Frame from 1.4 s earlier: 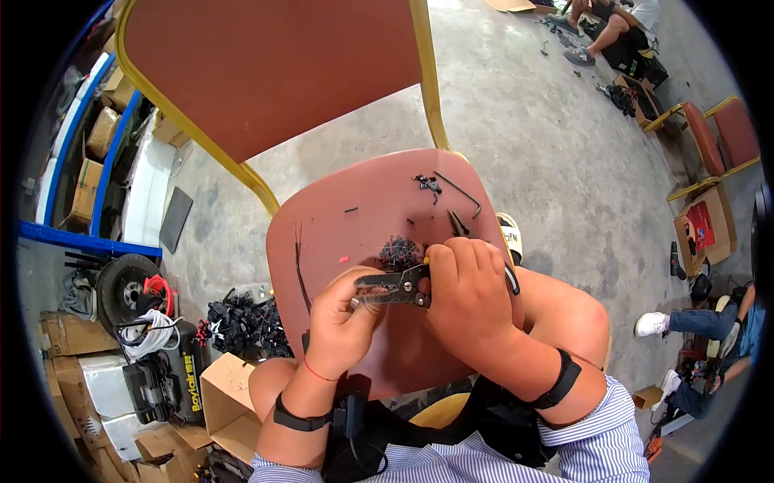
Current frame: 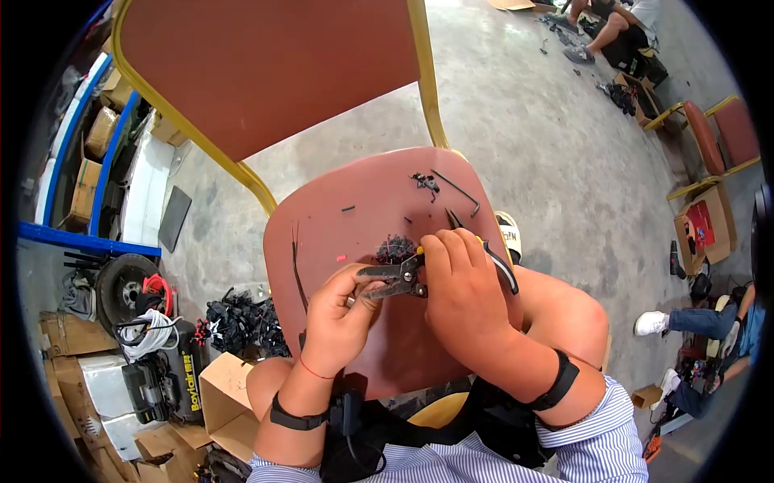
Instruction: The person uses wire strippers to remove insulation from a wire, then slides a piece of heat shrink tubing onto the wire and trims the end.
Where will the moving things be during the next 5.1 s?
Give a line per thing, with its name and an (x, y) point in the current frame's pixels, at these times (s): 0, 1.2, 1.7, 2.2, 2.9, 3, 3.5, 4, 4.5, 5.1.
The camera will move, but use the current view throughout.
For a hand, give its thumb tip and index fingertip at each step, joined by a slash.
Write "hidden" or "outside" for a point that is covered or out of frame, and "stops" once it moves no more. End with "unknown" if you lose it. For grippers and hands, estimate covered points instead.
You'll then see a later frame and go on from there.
right hand: (432, 273)/(429, 242) (427, 276)/(430, 260) (431, 277)/(435, 272) (429, 275)/(432, 268) (429, 276)/(427, 251) (429, 278)/(429, 253) (428, 274)/(428, 245) (427, 275)/(426, 243) (425, 275)/(426, 244) (425, 277)/(426, 255)

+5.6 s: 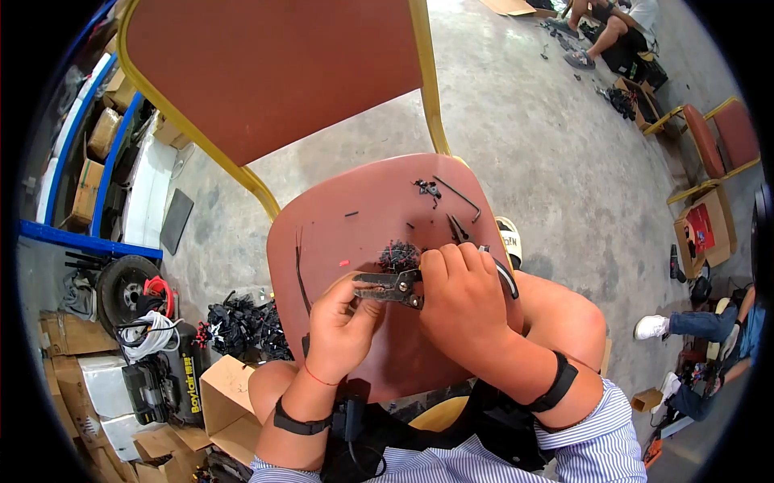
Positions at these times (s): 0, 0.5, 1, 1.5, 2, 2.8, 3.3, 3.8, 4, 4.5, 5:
right hand: (427, 281)/(431, 276) (432, 283)/(435, 279) (424, 287)/(422, 263) (425, 284)/(424, 257) (424, 290)/(426, 277) (427, 312)/(417, 291) (443, 299)/(423, 263) (432, 298)/(421, 248) (433, 300)/(420, 251) (436, 297)/(422, 251) (429, 289)/(422, 248)

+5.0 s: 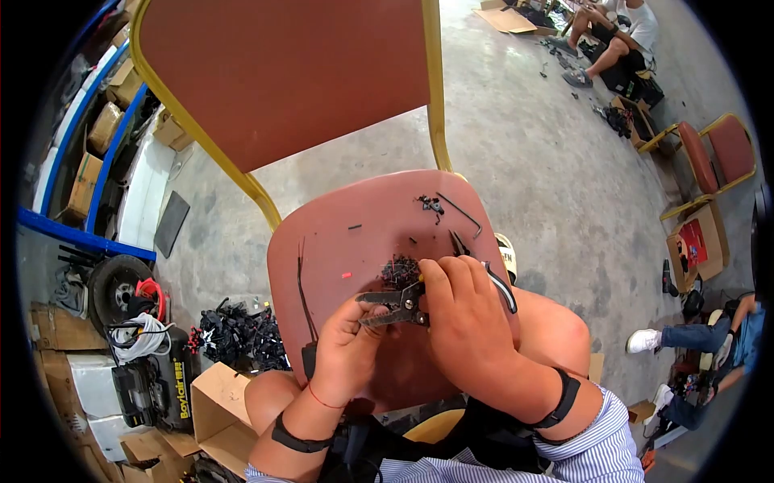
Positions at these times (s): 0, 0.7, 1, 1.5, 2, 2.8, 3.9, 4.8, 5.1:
left hand: (383, 313)/(394, 305) (383, 316)/(391, 309) (383, 313)/(390, 307) (381, 313)/(386, 304) (383, 306)/(389, 289) (388, 306)/(397, 298) (384, 313)/(384, 302) stops
right hand: (434, 302)/(429, 263) (434, 310)/(427, 275) (435, 309)/(427, 271) (435, 302)/(431, 281) (430, 310)/(435, 299) (430, 306)/(435, 296) (429, 298)/(423, 260) stops

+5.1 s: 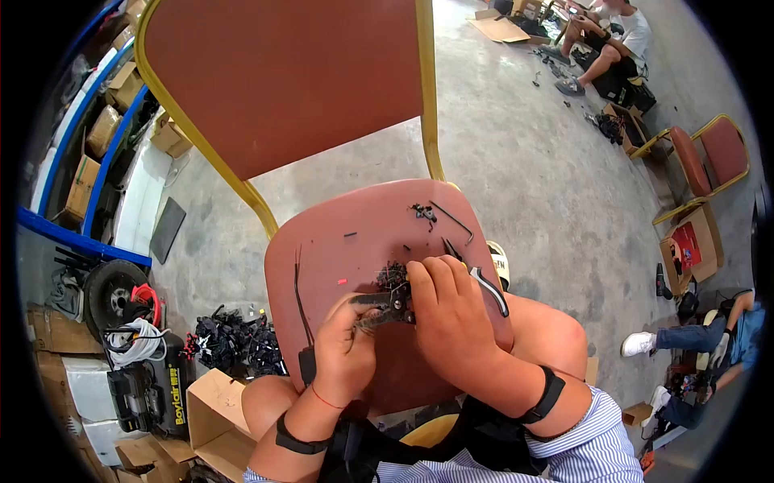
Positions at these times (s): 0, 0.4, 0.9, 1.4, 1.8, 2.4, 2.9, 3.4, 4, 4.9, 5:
right hand: (421, 303)/(414, 264) (418, 305)/(412, 267) (412, 310)/(412, 284) (414, 312)/(419, 299) (419, 313)/(422, 307) (422, 308)/(415, 274) (422, 310)/(419, 281) (422, 309)/(425, 299) (425, 306)/(422, 279) (421, 307)/(417, 272) (421, 307)/(417, 272)

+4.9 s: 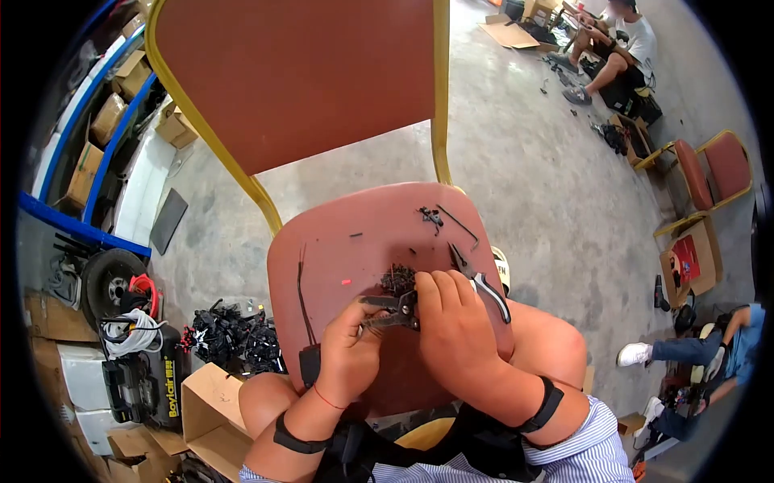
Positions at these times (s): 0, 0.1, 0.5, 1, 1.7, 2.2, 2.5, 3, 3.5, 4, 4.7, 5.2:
short thin black wire: (362, 328) (361, 328) (360, 327) (362, 327) (364, 327) (365, 326) (365, 324) (374, 324) (376, 322) (373, 329) (370, 327) (371, 323)
right hand: (425, 311)/(423, 276) (426, 311)/(424, 276) (425, 311)/(421, 276) (426, 310)/(424, 275) (426, 312)/(426, 283) (423, 311)/(429, 302) (427, 313)/(432, 309) (433, 324)/(437, 318) (432, 315)/(434, 310) (434, 311)/(430, 284) (433, 317)/(429, 284) (432, 320)/(428, 294)

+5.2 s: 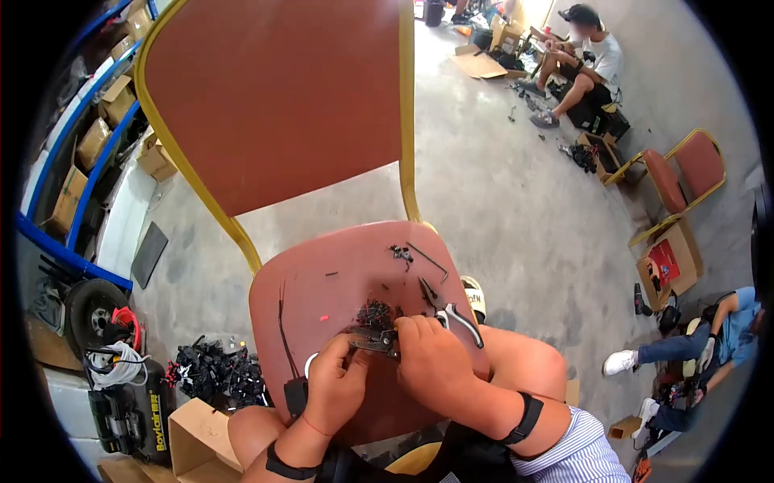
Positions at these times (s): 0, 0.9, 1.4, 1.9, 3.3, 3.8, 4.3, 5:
wire strippers with yellow-black handles: (387, 342) (378, 345) (400, 353) (391, 352) (403, 342) (393, 340) stops
short thin black wire: (350, 355) (342, 354) (364, 359) (353, 359) (368, 341) (358, 339) (370, 339) (370, 340)
left hand: (366, 348)/(369, 342) (360, 347)/(363, 346) (383, 356)/(381, 356) (373, 354)/(372, 353) (367, 348)/(363, 341) (359, 344)/(363, 337) (367, 348)/(369, 338) (370, 351)/(369, 341)
right hand: (407, 349)/(401, 325) (396, 359)/(400, 345) (415, 363)/(421, 352) (407, 365)/(415, 352) (404, 352)/(414, 342) (413, 357)/(404, 325) (407, 354)/(402, 315) (406, 355)/(399, 315)

